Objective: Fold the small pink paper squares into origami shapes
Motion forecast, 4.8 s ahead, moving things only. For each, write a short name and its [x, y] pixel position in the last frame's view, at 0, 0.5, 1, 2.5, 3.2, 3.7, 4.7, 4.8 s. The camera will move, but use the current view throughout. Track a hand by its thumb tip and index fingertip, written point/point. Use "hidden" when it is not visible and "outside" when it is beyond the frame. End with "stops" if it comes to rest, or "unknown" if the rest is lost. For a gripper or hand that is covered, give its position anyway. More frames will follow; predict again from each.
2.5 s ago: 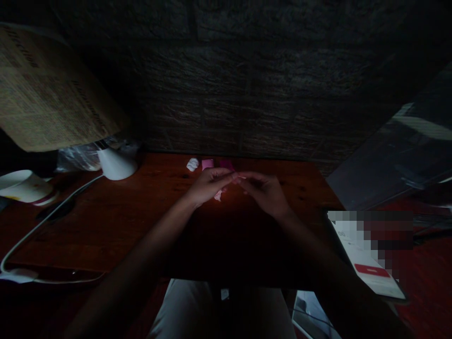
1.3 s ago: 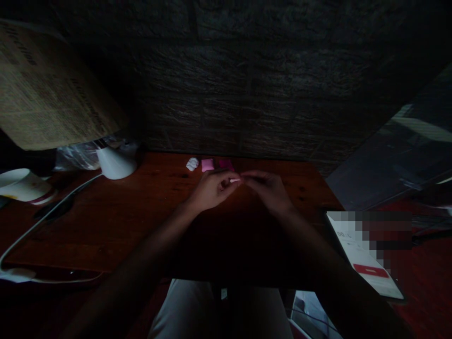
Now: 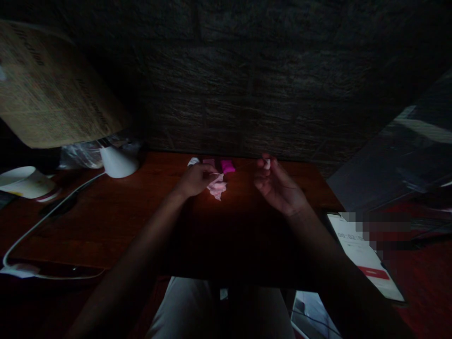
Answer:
small light pink folded paper piece: [268, 164] [274, 160] [248, 175] [241, 177] [241, 174] stops
left hand: [218, 175]/[219, 178] [220, 177]/[217, 183] [231, 183]/[235, 179] [216, 177]/[217, 182] [242, 177]/[244, 177] [240, 172]/[240, 172] [241, 178]/[241, 172] [241, 177]/[242, 173]
right hand: [267, 156]/[256, 158] [270, 167]/[264, 153] [245, 182]/[244, 173] [237, 186]/[236, 179] [239, 178]/[238, 173] [238, 179]/[235, 168] [239, 176]/[239, 173] [240, 176]/[241, 173]

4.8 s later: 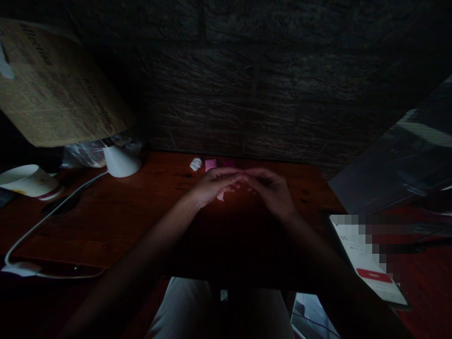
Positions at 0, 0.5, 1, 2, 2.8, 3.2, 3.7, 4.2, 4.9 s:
small light pink folded paper piece: [244, 174] [247, 173] [245, 176] [244, 173] [243, 174] [243, 172] [244, 172] [243, 174] [226, 162]
left hand: [244, 180]/[244, 175] [245, 179]/[248, 174] [245, 182]/[249, 178] [247, 180]/[247, 175] [245, 178]/[245, 174] [244, 176]/[242, 173] [243, 173]/[244, 173] [245, 176]/[243, 173] [227, 163]/[223, 158]

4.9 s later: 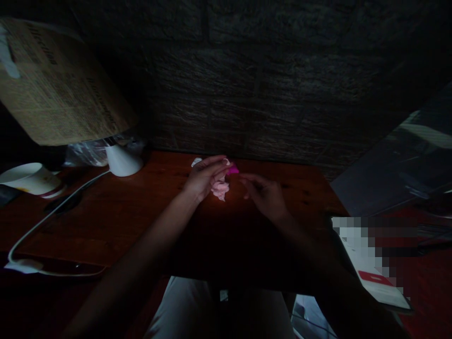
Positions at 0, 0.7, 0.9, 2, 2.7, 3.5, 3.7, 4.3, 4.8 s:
small light pink folded paper piece: [227, 162] [230, 166] [231, 167] [239, 177] stops
left hand: [229, 163]/[225, 158] [236, 167]/[230, 162] [237, 168]/[233, 162] [243, 180]/[239, 176] stops
right hand: [243, 181]/[237, 177] [225, 190]/[220, 191] [224, 187]/[219, 189] [243, 178]/[238, 176] [244, 179]/[239, 177] [240, 185]/[237, 177] stops

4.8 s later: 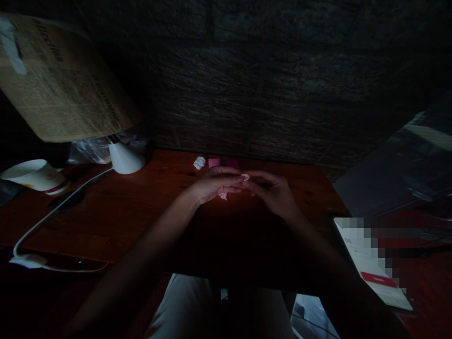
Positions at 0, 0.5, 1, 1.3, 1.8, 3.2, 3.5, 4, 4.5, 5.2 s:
left hand: [246, 181]/[244, 178] [246, 181]/[245, 179] [248, 181]/[247, 179] [245, 179]/[247, 174] [251, 181]/[247, 175] [251, 175]/[248, 171] stops
right hand: [244, 185]/[240, 176] [243, 188]/[239, 177] [242, 188]/[239, 179] [246, 182]/[244, 177] [246, 183]/[244, 175] [252, 176]/[251, 168] [249, 176]/[249, 169] [248, 176]/[246, 172] [250, 174]/[249, 172] [252, 177]/[250, 172]

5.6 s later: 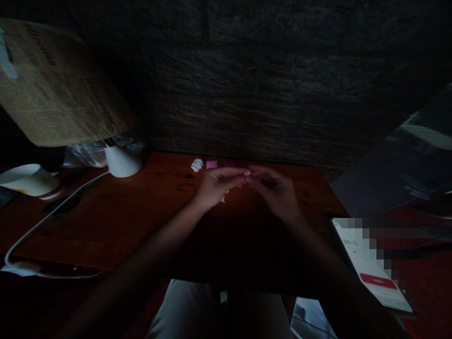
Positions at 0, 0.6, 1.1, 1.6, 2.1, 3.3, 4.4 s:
right hand: [245, 181]/[246, 171] [248, 178]/[246, 174] [247, 180]/[246, 175] [248, 177]/[247, 174] [252, 176]/[249, 171] [247, 178]/[246, 176] [252, 175]/[251, 174]

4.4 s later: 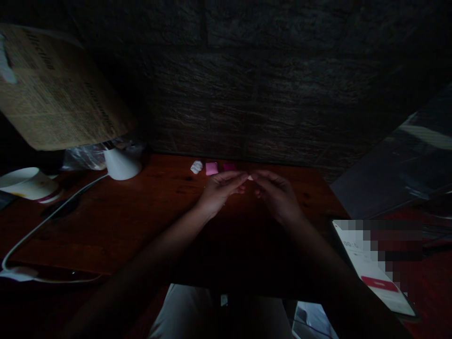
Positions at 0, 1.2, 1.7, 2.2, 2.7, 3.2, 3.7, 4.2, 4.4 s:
left hand: [249, 177]/[248, 175] [249, 181]/[248, 177] [248, 182]/[247, 178] [248, 182]/[248, 180] [250, 182]/[250, 170] [249, 183]/[252, 176] stops
right hand: [252, 176]/[250, 175] [247, 182]/[249, 172] [246, 183]/[246, 173] [246, 183]/[244, 174] [250, 178]/[245, 172] [251, 178]/[247, 171] [247, 178]/[243, 175] [245, 181]/[244, 173] [245, 184]/[243, 170]

